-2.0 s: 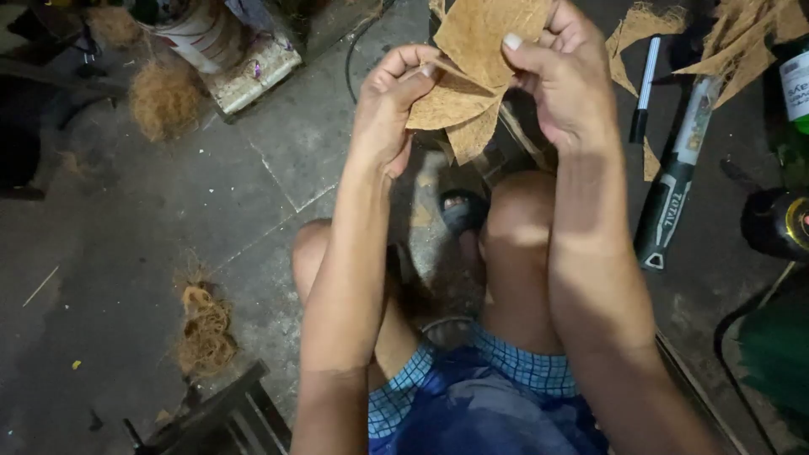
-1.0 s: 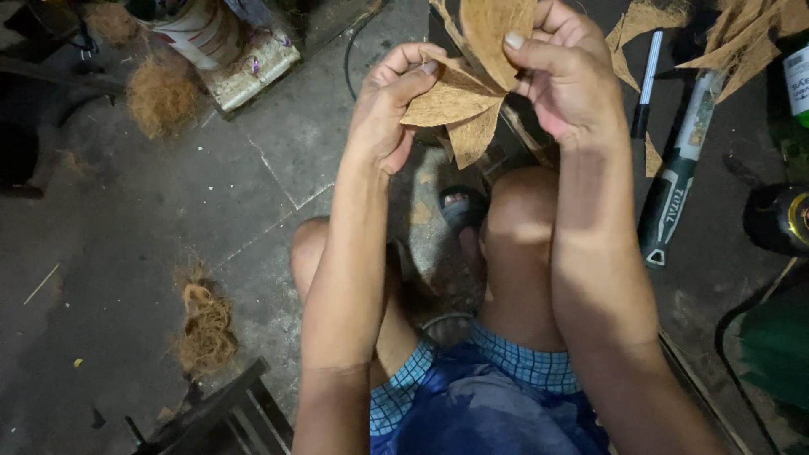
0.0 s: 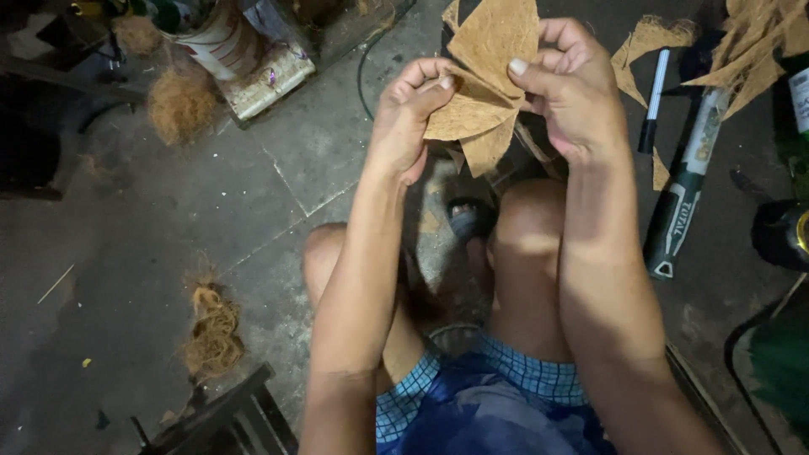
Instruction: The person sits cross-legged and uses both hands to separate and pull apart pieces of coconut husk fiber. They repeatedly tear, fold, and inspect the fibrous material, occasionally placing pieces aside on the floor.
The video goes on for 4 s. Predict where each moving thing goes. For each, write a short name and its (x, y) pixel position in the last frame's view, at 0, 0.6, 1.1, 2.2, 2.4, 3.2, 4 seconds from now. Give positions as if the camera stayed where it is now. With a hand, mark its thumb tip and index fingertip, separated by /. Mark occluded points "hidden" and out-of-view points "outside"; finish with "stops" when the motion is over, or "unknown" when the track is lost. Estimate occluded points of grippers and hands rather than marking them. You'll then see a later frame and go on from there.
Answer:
butterfly-shaped coconut fiber cutout: (485, 83) (465, 115) (507, 179) (546, 157) (552, 157) (541, 161) (539, 163)
left hand: (456, 84)/(454, 76) (444, 90)/(444, 83) (493, 156)/(499, 150) (498, 128)/(512, 129) (494, 116)/(512, 115) (494, 120)/(517, 109) (496, 130)/(521, 120)
right hand: (508, 66)/(522, 41) (498, 90)/(488, 73) (514, 151)/(489, 108) (549, 110)/(541, 94) (563, 102)/(572, 61) (535, 104)/(546, 76) (529, 104)/(539, 85)

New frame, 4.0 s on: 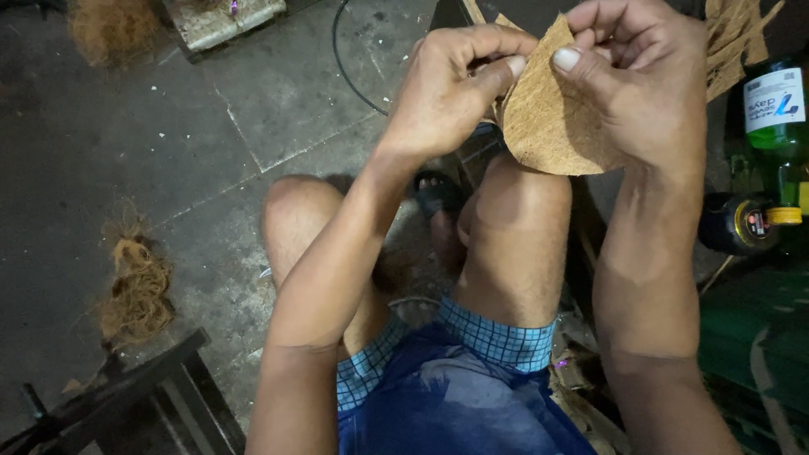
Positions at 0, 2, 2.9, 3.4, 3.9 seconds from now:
butterfly-shaped coconut fiber cutout: (554, 109) (547, 106) (510, 56) (506, 56) (503, 53)
left hand: (521, 63)/(549, 55) (509, 78)/(512, 68) (465, 30)/(462, 43) (472, 33)/(459, 34) (478, 29)/(470, 16)
right hand: (551, 45)/(565, 26) (567, 33)/(599, 11) (537, 55)/(550, 47) (539, 48)/(576, 23) (536, 47)/(549, 49)

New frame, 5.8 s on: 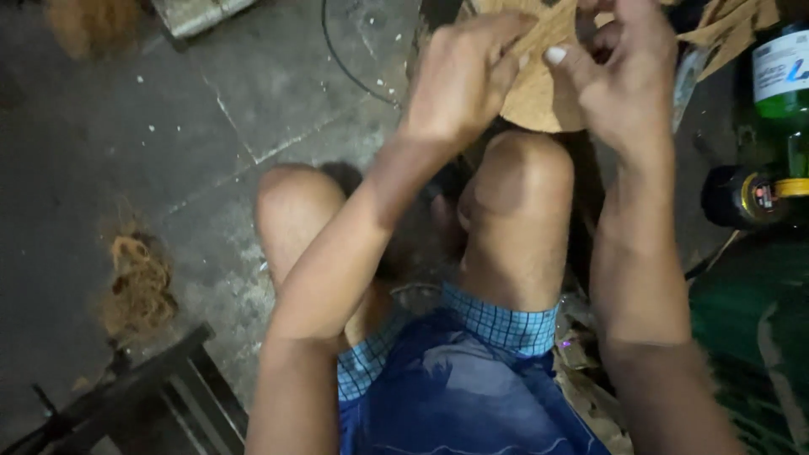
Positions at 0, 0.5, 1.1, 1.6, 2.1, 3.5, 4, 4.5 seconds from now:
butterfly-shaped coconut fiber cutout: (541, 76) outside outside outside (570, 4) (555, 15) outside outside
left hand: (519, 53)/(533, 27) outside (555, 44)/(548, 18) (528, 43)/outside (519, 57)/(545, 26) (484, 45)/outside outside (481, 2)/outside
right hand: (552, 38)/outside outside (641, 0)/outside (613, 4)/outside (595, 12)/outside outside outside outside

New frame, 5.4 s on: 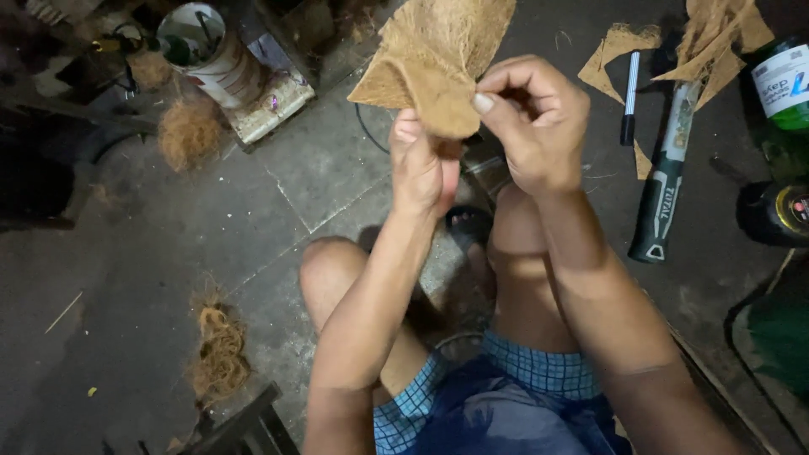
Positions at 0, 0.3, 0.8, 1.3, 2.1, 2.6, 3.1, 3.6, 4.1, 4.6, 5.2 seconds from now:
butterfly-shaped coconut fiber cutout: (436, 61) (440, 74) (457, 72) (486, 63) (554, 36) (537, 51) (479, 66) (477, 72) (456, 81) (493, 81) (497, 81)
left hand: (448, 108)/(444, 83) (444, 111)/(446, 86) (466, 116)/(457, 109) (476, 97)/(471, 79) (468, 96)/(452, 71) (412, 79)/(380, 41) (396, 113)/(392, 62) (457, 101)/(451, 97) (439, 91)/(438, 87) (472, 108)/(472, 105) (480, 115)/(481, 112)
right hand: (480, 91)/(486, 86) (477, 94)/(479, 80) (494, 91)/(495, 87) (504, 93)/(502, 55) (537, 86)/(531, 94) (534, 92)/(525, 99) (503, 96)/(501, 109) (511, 82)/(499, 85) (511, 73)/(512, 58) (516, 70)/(520, 62) (520, 77)/(527, 57)

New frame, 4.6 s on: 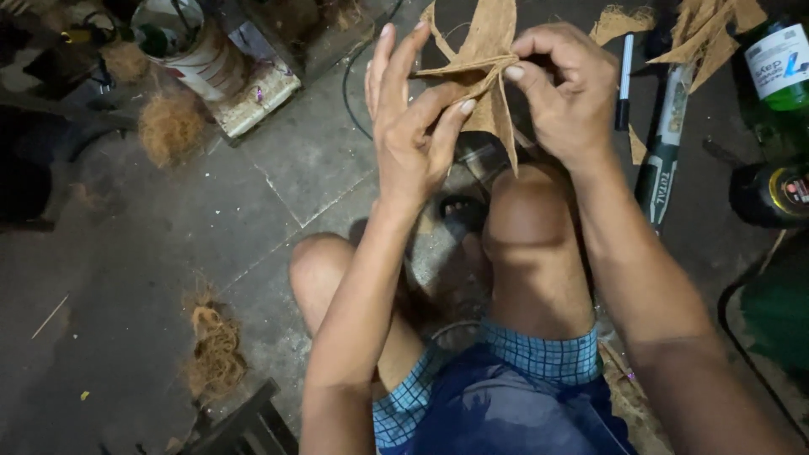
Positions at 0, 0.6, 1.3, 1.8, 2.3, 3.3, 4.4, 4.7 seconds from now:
butterfly-shaped coconut fiber cutout: (487, 70) (492, 66) (457, 111) (492, 70) (510, 59) (548, 48) (499, 74) (500, 85)
left hand: (466, 98)/(466, 95) (474, 106)/(476, 102) (475, 122)/(479, 119) (428, 93)/(422, 64) (454, 95)/(461, 79) (489, 97)/(500, 76) (467, 96)/(476, 41) (475, 105)/(484, 53)
right hand: (510, 58)/(514, 50) (514, 65)/(521, 44) (511, 92)/(517, 80) (548, 64)/(562, 56) (572, 66)/(589, 55) (573, 90)/(602, 73) (538, 87)/(555, 57) (540, 91)/(545, 66)

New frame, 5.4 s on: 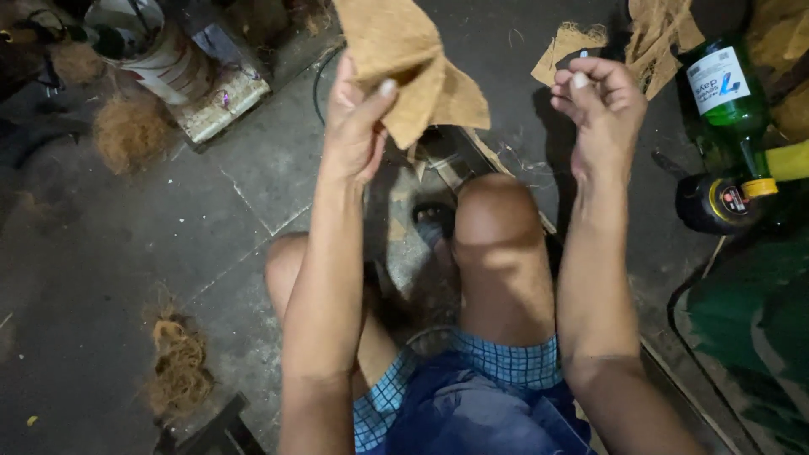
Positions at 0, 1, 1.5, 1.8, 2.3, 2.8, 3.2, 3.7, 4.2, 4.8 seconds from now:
butterfly-shaped coconut fiber cutout: (407, 70) (546, 31) (516, 22) stops
leaf-shaped coconut fiber sheet: (664, 18) (664, 18) (669, 2) outside outside outside outside outside outside outside
leaf-shaped coconut fiber sheet: hidden hidden hidden hidden hidden hidden hidden (544, 11) outside outside
curved frayed coconut fiber offcut: (566, 44) (566, 44) (566, 44) (566, 44) (564, 129) (648, 180) (722, 226) stops
bunch of pointed coconut fiber offcut strips: (655, 53) (655, 53) (655, 53) hidden hidden hidden (613, 83) stops
left hand: (399, 88)/(380, 41) (508, 45)/(511, 21) outside outside (629, 47)/(627, 2) outside (554, 52)/(556, 8) (513, 42)/(517, 16) (408, 20)/(411, 1) (455, 12)/outside
right hand: (573, 72)/(574, 62) (725, 14)/outside unknown

